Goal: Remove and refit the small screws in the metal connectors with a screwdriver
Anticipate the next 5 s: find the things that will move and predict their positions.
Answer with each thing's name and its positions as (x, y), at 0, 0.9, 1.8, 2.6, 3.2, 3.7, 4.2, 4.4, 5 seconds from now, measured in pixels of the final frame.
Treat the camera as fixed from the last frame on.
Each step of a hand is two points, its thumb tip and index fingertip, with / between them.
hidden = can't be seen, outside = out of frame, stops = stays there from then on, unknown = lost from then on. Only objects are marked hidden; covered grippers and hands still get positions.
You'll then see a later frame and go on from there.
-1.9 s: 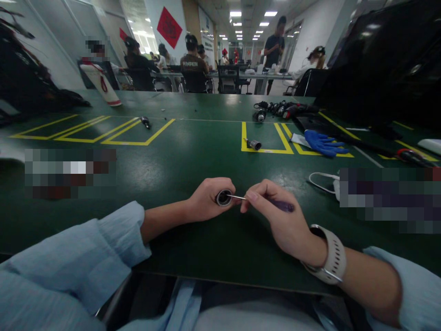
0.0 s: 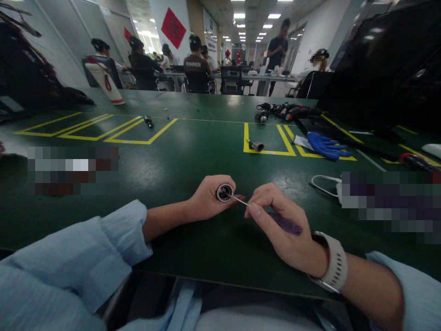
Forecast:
purple-handled screwdriver: (267, 214) (327, 159) (295, 174) (233, 239) (254, 232) (284, 187) (267, 189) (265, 190) (272, 186)
metal cylindrical connector: (225, 192) (281, 154) (280, 146) stops
metal cylindrical connector: (256, 146) (256, 146) (256, 146) (256, 146) (256, 146) (254, 185) (236, 179) (236, 174) (241, 170)
left hand: (243, 199)/(229, 199) (288, 161)/(289, 152) (284, 200)/(287, 188) (244, 256)/(265, 229) (259, 153)/(261, 145) (252, 190)/(256, 183) (249, 204)/(247, 189) (250, 206)/(249, 191) (240, 195)/(249, 197)
right hand: (254, 207)/(253, 220) (315, 149)/(309, 155) (280, 175)/(275, 170) (223, 278)/(219, 244) (247, 247)/(236, 236) (271, 197)/(267, 185) (259, 204)/(255, 189) (258, 207)/(254, 191) (264, 188)/(256, 181)

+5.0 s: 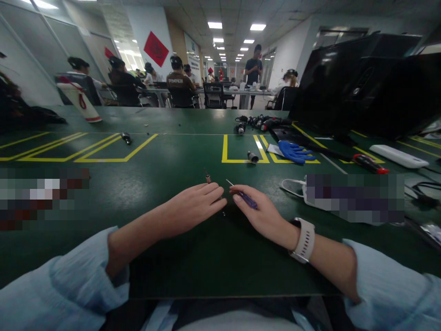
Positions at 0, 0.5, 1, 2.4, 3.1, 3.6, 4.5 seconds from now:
purple-handled screwdriver: (242, 195) (253, 194) (247, 199) (252, 194) (250, 194) (251, 189) (246, 231)
metal cylindrical connector: (209, 184) (213, 195) (214, 185) (214, 192) (218, 194) (217, 194) (210, 199)
small dark screw: hidden (222, 213) (222, 213) (232, 213) (235, 213) (235, 210) hidden
left hand: (214, 207)/(224, 208) (210, 198)/(219, 191) (214, 188)/(217, 178) (218, 195)/(220, 184) (224, 198)/(226, 186) (225, 198)/(226, 182) (225, 204)/(225, 190)
right hand: (234, 198)/(228, 191) (247, 182)/(243, 201) (238, 190)/(235, 206) (248, 184)/(246, 195) (237, 192)/(244, 206) (240, 190)/(243, 199) (232, 228)/(225, 228)

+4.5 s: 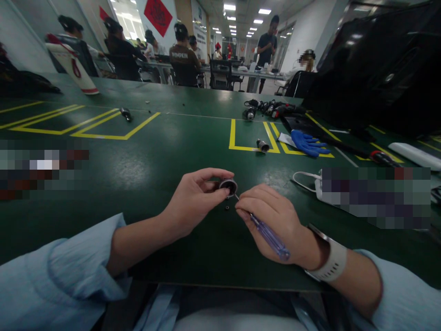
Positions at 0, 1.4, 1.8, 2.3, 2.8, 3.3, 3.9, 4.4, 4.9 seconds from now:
purple-handled screwdriver: (259, 224) (259, 228) (258, 226) (257, 226) (256, 192) (253, 199) (271, 189) (257, 219) (263, 224)
metal cylindrical connector: (228, 188) (225, 189) (226, 189) (226, 189) (218, 180) (220, 182) (224, 182) (224, 187) (223, 188)
small dark screw: (227, 208) (227, 208) (227, 208) (227, 208) (227, 208) (229, 210) (228, 185) hidden hidden
left hand: (236, 193)/(235, 177) (228, 191)/(236, 181) (228, 192)/(236, 180) (229, 192)/(236, 181) (225, 181)/(227, 170) (228, 184)/(230, 172) (230, 185)/(231, 172) (232, 189)/(232, 176) (230, 187)/(230, 177)
right hand: (243, 220)/(235, 219) (241, 225)/(237, 226) (240, 225)/(236, 224) (240, 224)/(234, 225) (241, 194)/(241, 203) (240, 202)/(240, 210) (253, 188)/(249, 194) (240, 215)/(234, 213) (243, 214)/(237, 220)

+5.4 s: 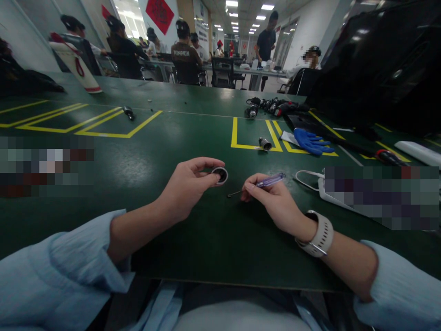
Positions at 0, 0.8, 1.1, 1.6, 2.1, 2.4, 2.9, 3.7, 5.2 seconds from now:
purple-handled screwdriver: (258, 186) (260, 183) (268, 192) (264, 199) (263, 203) (259, 206) (258, 210) (257, 212) (258, 214)
metal cylindrical connector: (219, 175) (222, 175) (225, 180) (227, 183) stops
left hand: (226, 176)/(226, 166) (229, 178)/(224, 167) (230, 180)/(229, 171) (232, 184)/(232, 175) (229, 186)/(233, 175) (230, 185)/(235, 175) (230, 185)/(236, 175) (229, 185)/(234, 176) (229, 188)/(234, 180)
right hand: (244, 185)/(243, 191) (250, 180)/(249, 189) (249, 188)/(242, 191) (244, 194)/(237, 197) (243, 198)/(235, 199) (241, 201)/(233, 203) (242, 205)/(234, 206) (242, 207)/(235, 208) (242, 211)/(234, 211)

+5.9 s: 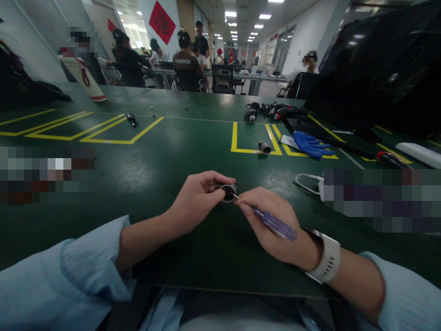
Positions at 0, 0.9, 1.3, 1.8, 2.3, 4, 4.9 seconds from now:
purple-handled screwdriver: (263, 216) (262, 219) (265, 218) (264, 217) (262, 218) (248, 226) (244, 227)
metal cylindrical connector: (229, 193) (229, 193) (228, 192) (228, 193) (229, 192) (134, 133) (130, 133)
left hand: (231, 193)/(236, 185) (233, 195)/(236, 185) (233, 194)/(235, 185) (232, 193)/(235, 184) (232, 193)/(235, 185) (149, 134)/(137, 134) (188, 147)/(188, 133)
right hand: (244, 211)/(236, 213) (245, 215)/(237, 217) (245, 212)/(237, 215) (245, 212)/(239, 215) (244, 215)/(237, 217) (237, 226)/(230, 227) (231, 226)/(221, 225)

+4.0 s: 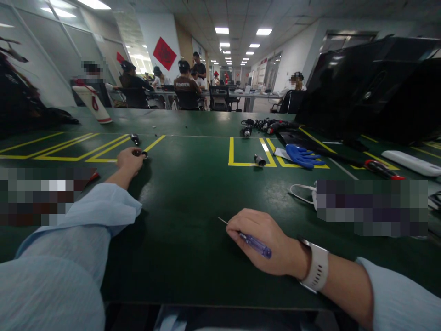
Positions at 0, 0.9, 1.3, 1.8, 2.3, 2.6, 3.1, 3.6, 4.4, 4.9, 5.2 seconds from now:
purple-handled screwdriver: (245, 238) (242, 239) (241, 238) (275, 212) (274, 236) (270, 224) (272, 230) (268, 222) (270, 230) (266, 221) (270, 231)
metal cylindrical connector: (140, 154) (137, 154) (141, 152) (214, 194) (228, 221) stops
left hand: (153, 153)/(142, 154) (189, 164)/(189, 151) (167, 148)/(164, 150) (227, 203)/(220, 193) (243, 223)/(233, 226) stops
right hand: (235, 238)/(228, 239) (230, 238)/(220, 238) (229, 238)/(218, 236) (256, 215)/(244, 215) (248, 220)/(247, 242) (246, 209)/(244, 234) (248, 212)/(246, 239) (250, 207)/(243, 230) (247, 213)/(244, 238) (250, 204)/(243, 227) (246, 214)/(243, 240)

